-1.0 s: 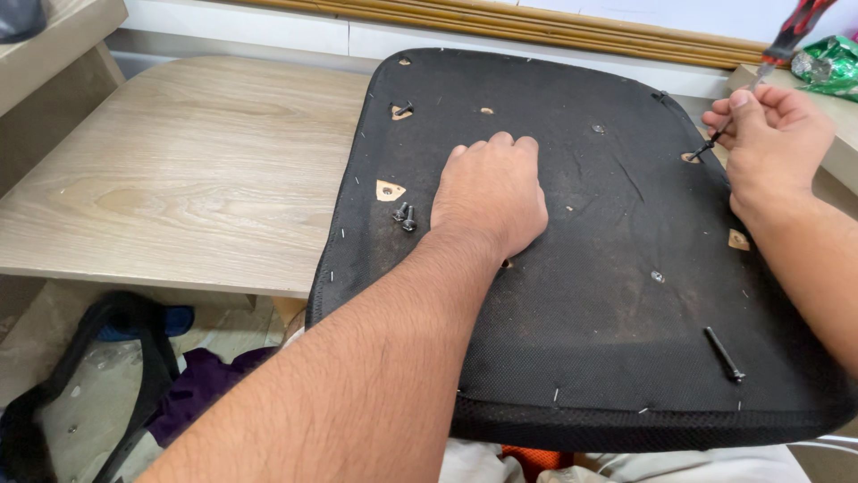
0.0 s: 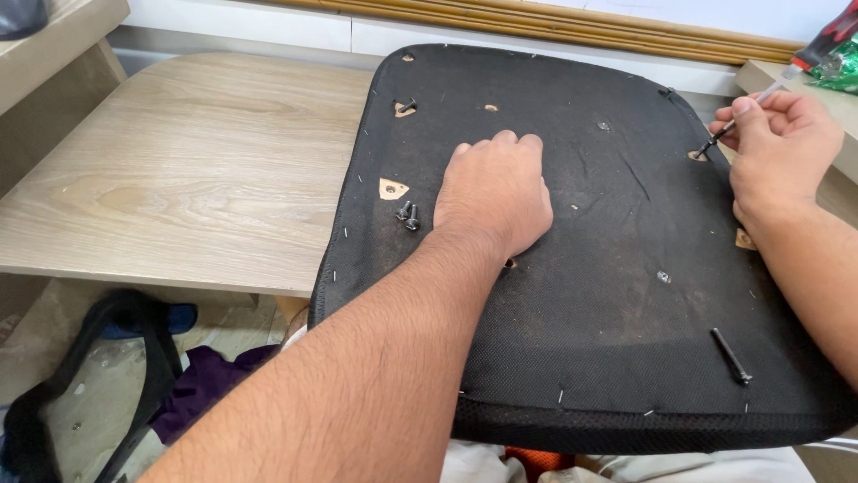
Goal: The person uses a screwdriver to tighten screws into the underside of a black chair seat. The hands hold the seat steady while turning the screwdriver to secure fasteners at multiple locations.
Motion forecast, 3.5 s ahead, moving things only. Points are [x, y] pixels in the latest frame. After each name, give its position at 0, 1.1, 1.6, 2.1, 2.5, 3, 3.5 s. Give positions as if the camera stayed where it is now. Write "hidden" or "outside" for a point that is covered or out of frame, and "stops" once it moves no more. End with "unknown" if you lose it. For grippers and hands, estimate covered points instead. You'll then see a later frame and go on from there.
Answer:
red and black screwdriver: [792, 71] [789, 73] [798, 90] [797, 85] [791, 74] [796, 79] [783, 76]

